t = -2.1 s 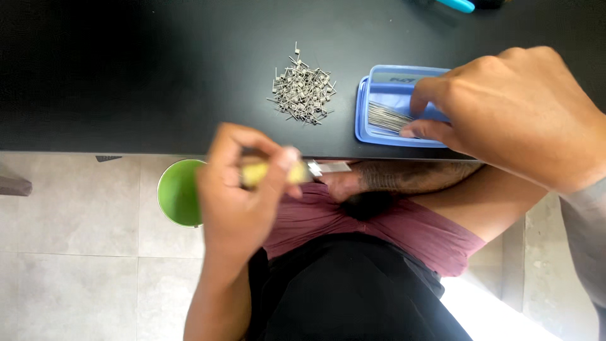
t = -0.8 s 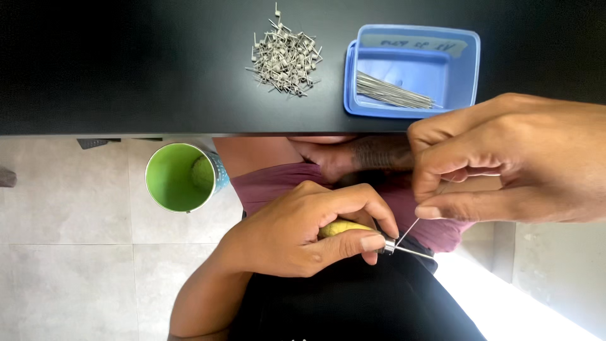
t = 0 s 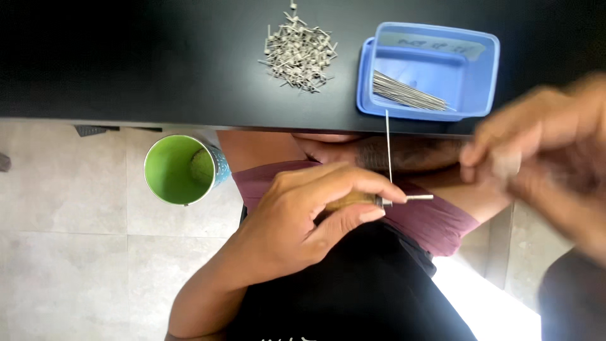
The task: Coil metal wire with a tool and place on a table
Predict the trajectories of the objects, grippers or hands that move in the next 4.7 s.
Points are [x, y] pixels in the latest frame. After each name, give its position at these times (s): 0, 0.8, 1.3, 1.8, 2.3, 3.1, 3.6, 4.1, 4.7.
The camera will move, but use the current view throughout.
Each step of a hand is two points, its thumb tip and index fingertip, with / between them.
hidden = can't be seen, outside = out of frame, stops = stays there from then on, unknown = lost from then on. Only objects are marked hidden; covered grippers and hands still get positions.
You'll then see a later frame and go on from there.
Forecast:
yellow-handled coiling rod: [358, 201] [365, 201] [388, 194] [397, 195] [397, 195] [377, 187] [385, 186] [234, 111] [327, 178]
dark metal winding sleeve: [505, 165] [438, 195] [445, 186] [453, 189] [455, 189] [455, 195] [451, 193] hidden hidden
thin metal wire: [389, 156] [393, 162] [434, 172] [425, 192] [429, 173] [424, 201] [436, 190] hidden hidden
left hand: [379, 208]/[396, 200] [383, 212]/[399, 185] [382, 188]/[403, 181] [394, 187]/[418, 178] [396, 188]/[410, 184] [368, 193]/[429, 178] [414, 208]/[392, 175] [259, 73]/[230, 90] [349, 172]/[338, 165]
right hand: [489, 167]/[495, 178] [446, 208]/[476, 186] [437, 211]/[467, 170] [454, 192]/[483, 183] [452, 207]/[478, 178] [483, 236]/[446, 159] [457, 201]/[449, 208] [462, 94]/[440, 92] [436, 95]/[442, 89]

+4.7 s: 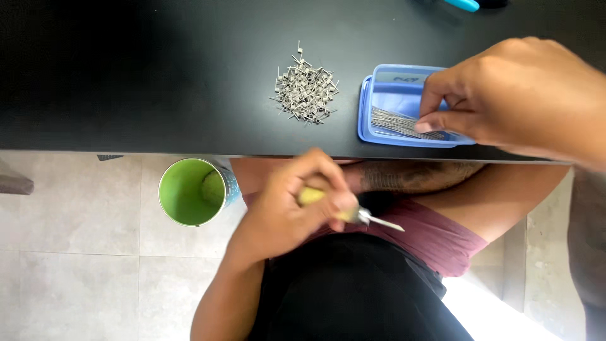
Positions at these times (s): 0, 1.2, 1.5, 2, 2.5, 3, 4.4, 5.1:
yellow-handled coiling rod: [329, 204] [378, 274] [382, 279] [359, 229] [366, 231] [378, 228] [390, 216] [372, 207]
dark metal winding sleeve: hidden [483, 205] [481, 210] [485, 215] [457, 225] [440, 221] [445, 211] [443, 213]
thin metal wire: hidden [436, 282] [436, 284] [391, 186] [393, 190] [404, 251] [412, 198] [416, 220]
left hand: [348, 199]/[339, 192] [411, 291]/[420, 282] [412, 303]/[424, 290] [381, 241]/[397, 229] [389, 244]/[402, 225] [397, 234]/[403, 216] [390, 213]/[397, 211] [370, 217]/[419, 204]
right hand: [428, 126]/[434, 120] [455, 271]/[438, 257] [452, 271]/[438, 262] [473, 218]/[477, 212] [459, 239]/[492, 220] [453, 239]/[465, 217] [450, 229]/[455, 204] [453, 213]/[432, 202]

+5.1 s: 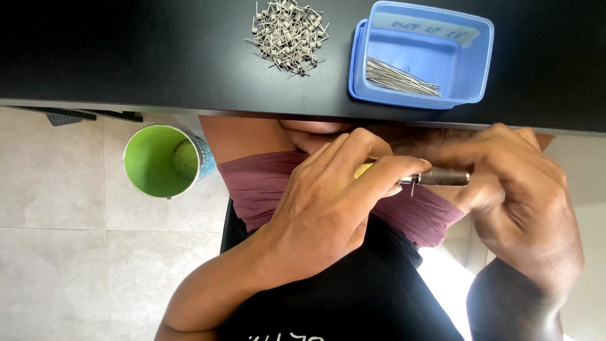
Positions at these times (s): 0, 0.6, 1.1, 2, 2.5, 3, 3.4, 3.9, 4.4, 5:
yellow-handled coiling rod: [365, 170] [366, 162] [204, 60] [358, 196] [359, 229] [367, 241] [369, 232] [356, 231] [356, 237] [342, 190]
dark metal winding sleeve: [443, 177] [438, 174] [463, 137] [513, 63] [496, 100] [477, 140] [461, 176] [489, 191] [480, 189] [469, 187]
thin metal wire: [414, 185] [417, 173] hidden hidden hidden hidden hidden hidden hidden hidden
thin metal wire: hidden hidden hidden [469, 110] [409, 238] [431, 215] [431, 187] [467, 209] [404, 247] [378, 144]
left hand: [361, 182]/[421, 165] [399, 174]/[366, 151] [231, 13]/[195, 41] [373, 224]/[385, 194] [391, 244]/[396, 235] [396, 262]/[417, 250] [395, 246]/[413, 238] [387, 251]/[389, 222] [388, 255]/[390, 235] [368, 203]/[382, 193]
right hand: [458, 176]/[429, 166] [434, 193]/[429, 177] [452, 66]/[433, 63] [442, 109]/[445, 98] [425, 222]/[430, 226] [421, 231]/[431, 237] [412, 221]/[421, 230] [446, 243]/[456, 249] [416, 237]/[420, 237] [466, 194]/[469, 173]

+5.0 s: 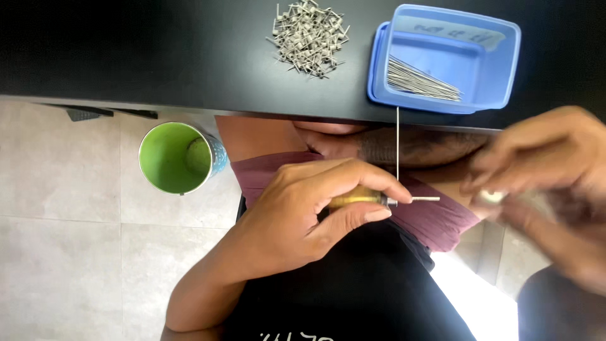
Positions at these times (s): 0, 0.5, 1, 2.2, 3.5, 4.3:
yellow-handled coiling rod: [360, 197] [371, 203] [397, 200] [386, 185] [399, 188] [217, 73]
dark metal winding sleeve: [490, 196] [458, 204] [458, 195] [466, 190] [468, 196] hidden
thin metal wire: [398, 152] [406, 162] [430, 234] [439, 192] [449, 190] hidden
left hand: [387, 211]/[400, 201] [399, 220]/[413, 193] [418, 206]/[423, 191] [404, 184]/[440, 177] [426, 208]/[415, 168] [230, 18]/[205, 48]
right hand: [487, 204]/[490, 183] [451, 237]/[493, 203] [471, 213]/[474, 193] [453, 213]/[501, 179] [483, 205]/[471, 213] [448, 82]/[469, 57]

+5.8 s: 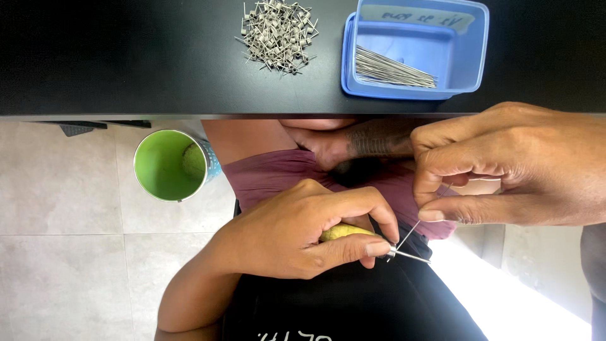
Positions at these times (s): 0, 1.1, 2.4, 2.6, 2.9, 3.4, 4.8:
yellow-handled coiling rod: [353, 235] [348, 198] [397, 197] [384, 189] [366, 181] [395, 185] [369, 174]
dark metal winding sleeve: hidden [457, 189] [445, 190] [447, 185] [443, 179] [447, 179] [444, 184]
thin metal wire: [407, 236] [379, 149] [417, 193] [411, 154] [415, 183] [420, 181] [427, 181]
left hand: [382, 247]/[389, 240] [375, 206]/[390, 189] [388, 189]/[409, 184] [393, 187]/[399, 173] [377, 175]/[413, 167] [389, 178]/[414, 169] [409, 192]/[372, 166]
right hand: [427, 217]/[430, 222] [458, 213]/[489, 171] [454, 211]/[443, 183] [459, 207]/[462, 173] [434, 200]/[467, 170] [452, 192]/[471, 171] [454, 186]/[448, 204]

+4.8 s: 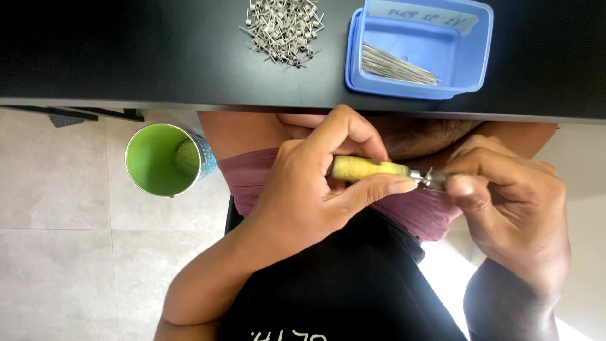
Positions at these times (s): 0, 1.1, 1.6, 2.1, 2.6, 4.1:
yellow-handled coiling rod: [371, 170] [311, 159] [353, 212] [362, 227] [371, 235] [390, 173]
thin metal wire: hidden hidden [427, 211] [413, 231] [430, 222] [419, 175]
left hand: [411, 188]/[374, 162] [341, 146]/[318, 145] [387, 224]/[397, 219] [392, 249]/[398, 236] [409, 254]/[430, 244] [386, 169]/[408, 166]
right hand: [454, 183]/[446, 203] [436, 66]/[435, 71] [456, 189]/[462, 183] [427, 215]/[441, 225] [446, 212]/[440, 218] [448, 182]/[474, 173]

